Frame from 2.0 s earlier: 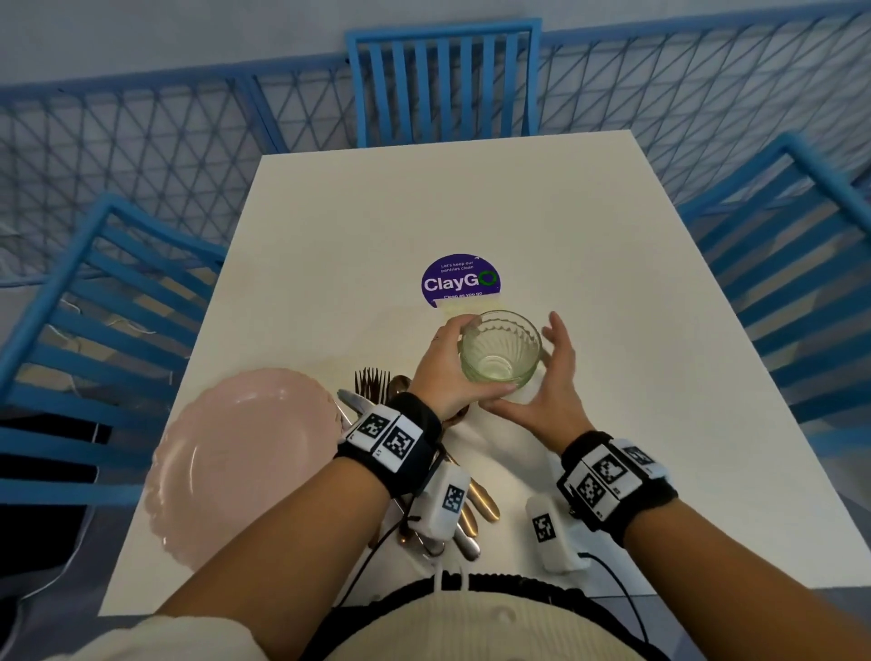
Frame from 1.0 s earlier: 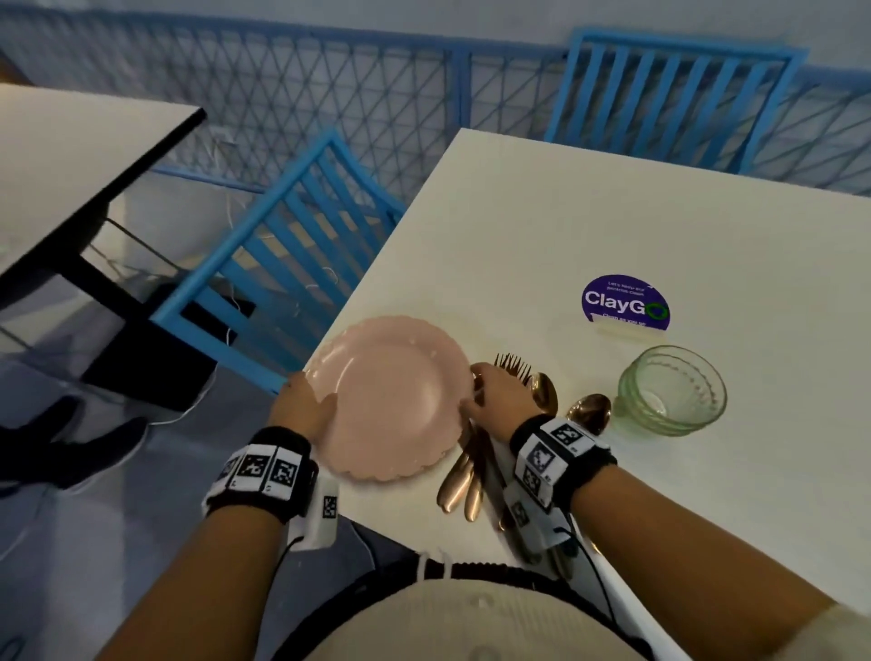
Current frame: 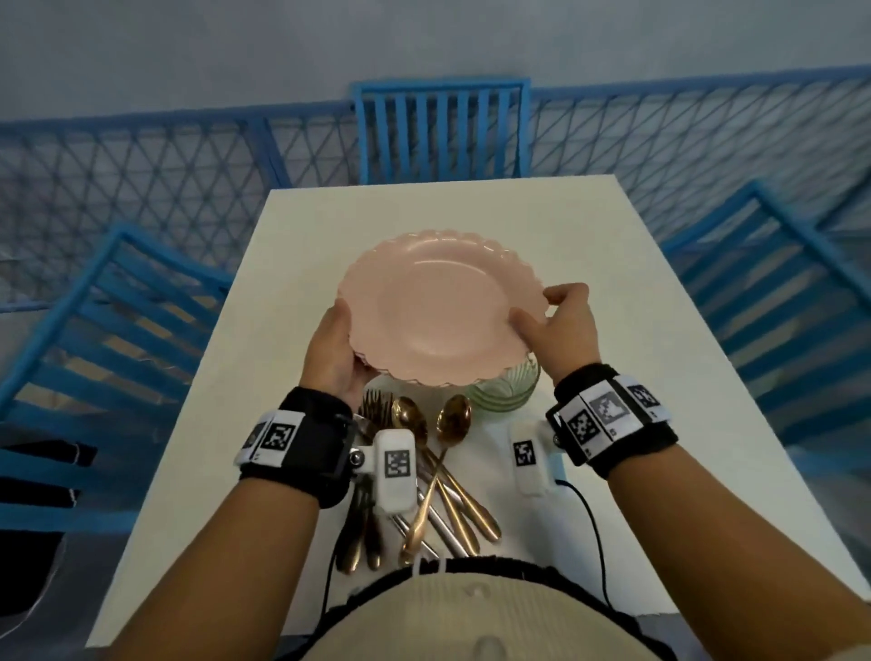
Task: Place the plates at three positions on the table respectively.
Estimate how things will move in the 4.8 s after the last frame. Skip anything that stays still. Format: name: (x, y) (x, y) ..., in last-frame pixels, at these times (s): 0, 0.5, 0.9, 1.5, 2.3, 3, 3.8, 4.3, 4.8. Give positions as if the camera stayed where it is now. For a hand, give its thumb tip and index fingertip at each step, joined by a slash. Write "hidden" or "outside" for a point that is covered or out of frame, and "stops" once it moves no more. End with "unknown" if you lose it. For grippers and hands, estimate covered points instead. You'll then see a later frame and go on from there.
pink scalloped plate: (442, 308) (535, 280) (631, 260) (633, 322) stops
pink scalloped plate: hidden hidden (478, 276) (474, 281) (472, 287) (304, 282) (263, 343) (268, 348) (270, 349)
pink scalloped plate: hidden hidden hidden hidden hidden (382, 298) (362, 280) (388, 273) hidden
left hand: (340, 296)/(370, 289) (441, 251)/(454, 249) (416, 262)/(416, 261) (411, 266)/(411, 262) (395, 274)/(398, 268) (208, 303)/(200, 298) (205, 374)/(203, 372) (219, 396)/(203, 399) unknown
right hand: (512, 308)/(545, 291) (631, 282)/(635, 318) (684, 314)/(664, 320) (675, 359)/(661, 383) (634, 309)/(645, 309) (420, 289)/(418, 282) (413, 290)/(421, 275) (450, 281)/(453, 268) unknown

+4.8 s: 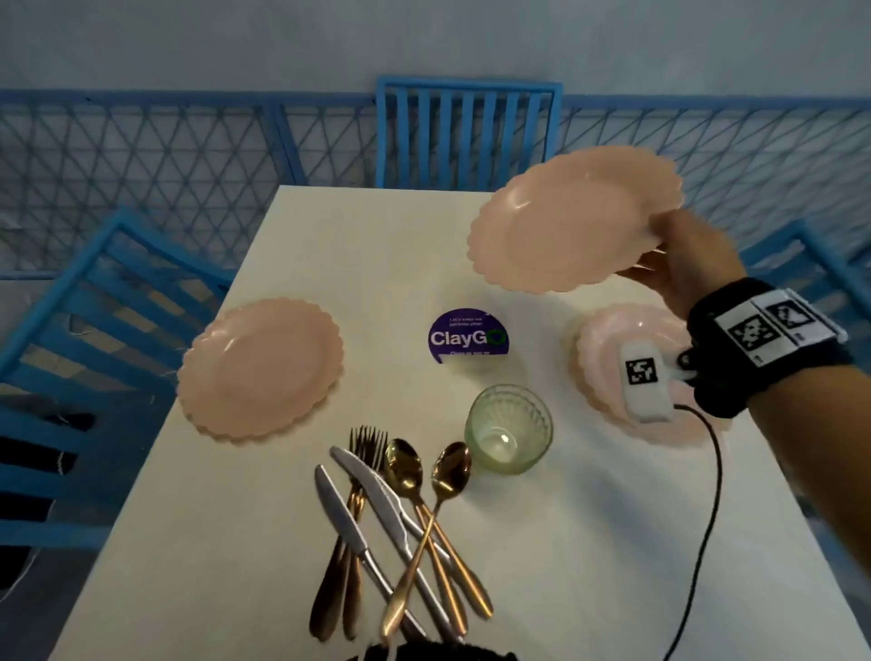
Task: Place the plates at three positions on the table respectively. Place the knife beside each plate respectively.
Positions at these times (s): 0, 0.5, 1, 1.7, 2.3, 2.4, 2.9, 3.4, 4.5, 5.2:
silver table knife: (362, 548) (362, 548) (362, 548) (362, 548) (362, 548) (362, 548) hidden hidden hidden (324, 423)
silver table knife: (397, 534) (397, 534) (397, 534) (397, 534) (397, 534) (397, 534) hidden hidden (414, 422) (376, 415)
silver table knife: hidden hidden hidden hidden hidden hidden hidden hidden (419, 415) (379, 411)
gold spoon: (427, 529) (427, 529) (427, 529) (427, 529) (427, 529) (427, 529) (456, 490) (461, 475) hidden hidden
gold spoon: (433, 522) (433, 522) (433, 522) (433, 522) (433, 522) (433, 522) (414, 470) (422, 462) hidden hidden

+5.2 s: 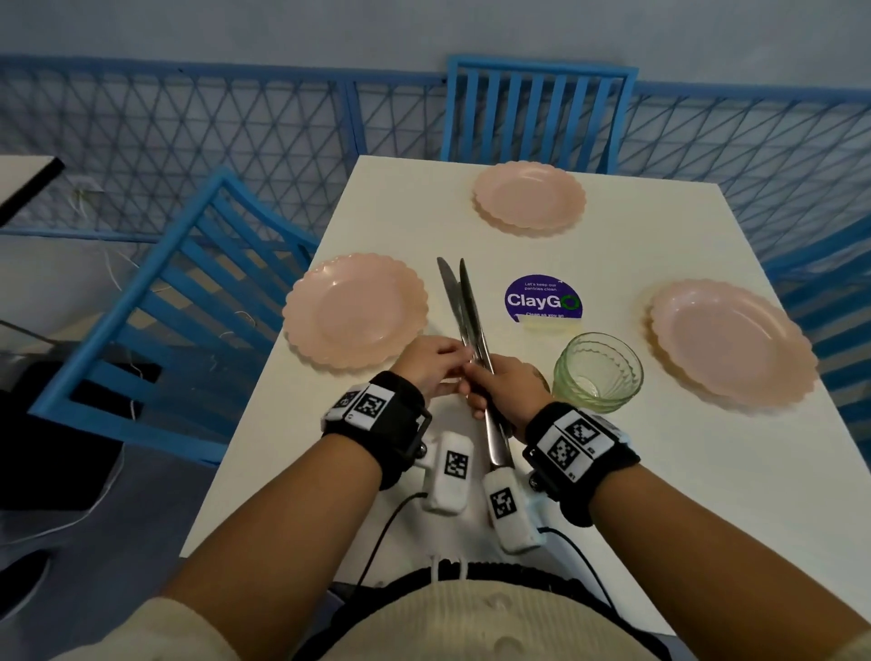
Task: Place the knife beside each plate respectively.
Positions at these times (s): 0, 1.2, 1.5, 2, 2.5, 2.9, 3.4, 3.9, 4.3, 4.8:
silver table knife: (460, 334) (347, 387) (345, 381) (345, 381) (343, 382) (385, 400) stops
silver table knife: (480, 348) (468, 356) (471, 356) (474, 362) (475, 365) (472, 355) (533, 299) (575, 206) (580, 222) (578, 238)
silver table knife: (483, 343) (473, 353) (476, 353) (479, 359) (480, 362) (477, 354) (541, 297) (704, 236) (687, 230) (674, 264)
left hand: (473, 350)/(477, 362) (317, 387)/(335, 375) (319, 377)/(335, 364) (317, 375)/(334, 365) (314, 376)/(331, 368) (407, 324)/(406, 338) (529, 295)/(543, 313) (576, 185)/(593, 206) (574, 219)/(578, 233) (575, 232)/(582, 236)
right hand: (466, 360)/(457, 376) (457, 357)/(445, 366) (461, 360)/(448, 369) (465, 364)/(451, 373) (464, 367)/(452, 376) (464, 359)/(446, 364) (523, 306)/(503, 308) (693, 254)/(672, 265) (710, 246)/(696, 247) (700, 257)/(683, 261)

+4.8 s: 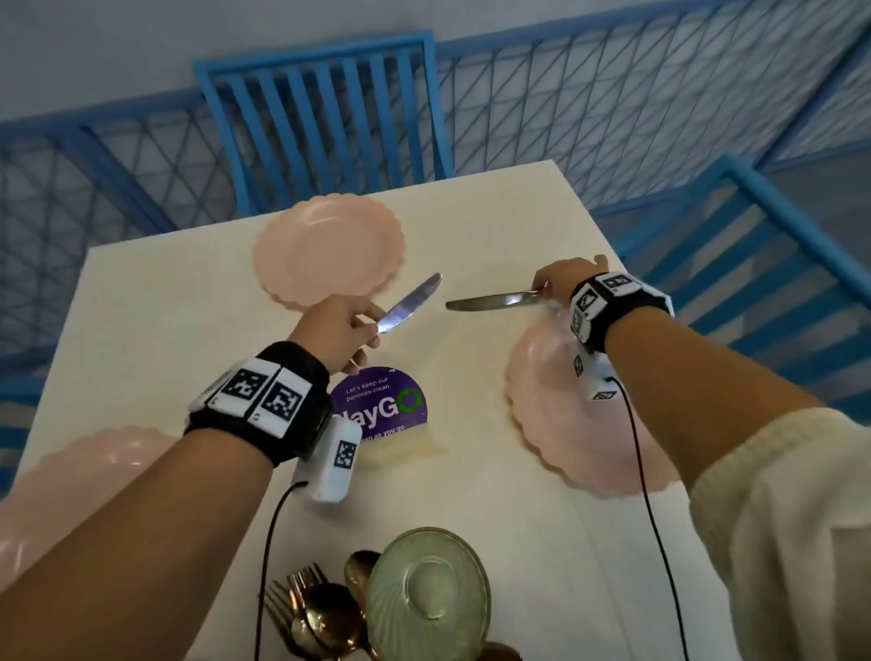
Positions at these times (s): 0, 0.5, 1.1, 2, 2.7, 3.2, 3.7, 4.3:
silver table knife: (385, 322) (396, 328) (393, 332) (387, 337) (381, 338) (366, 341) hidden hidden
silver table knife: (524, 297) (527, 285) (545, 311) (544, 311) (545, 311) stops
left hand: (374, 323)/(389, 320) (385, 326)/(401, 323) (385, 329)/(399, 325) (378, 334)/(393, 332) (377, 336)/(384, 335) (354, 338)/(362, 347) unknown
right hand: (549, 282)/(534, 286) (549, 294)/(536, 280) (558, 299)/(557, 295) (571, 303)/(566, 298) (568, 304)/(563, 296) (576, 272)/(570, 259) unknown

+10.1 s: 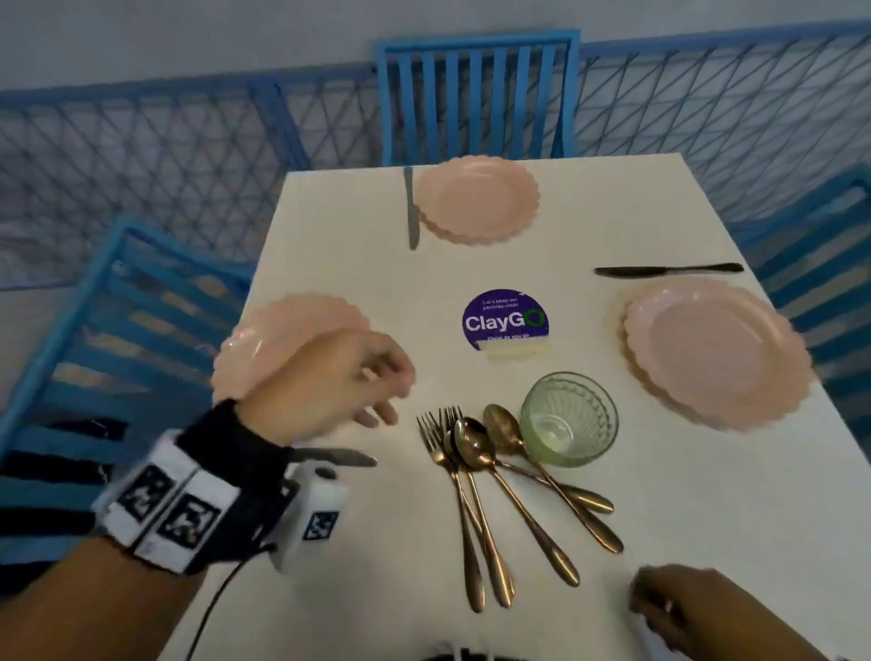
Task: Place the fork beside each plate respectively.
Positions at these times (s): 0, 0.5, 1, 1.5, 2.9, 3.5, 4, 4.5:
gold fork: (456, 497) (456, 479) (438, 439) (370, 363) (319, 284) stops
gold fork: (475, 497) (467, 475) (446, 439) (413, 375) (438, 361) (441, 363) (421, 345) (451, 337)
gold fork: hidden hidden (446, 461) (407, 394) (412, 344) (416, 347) (397, 334) (524, 350)

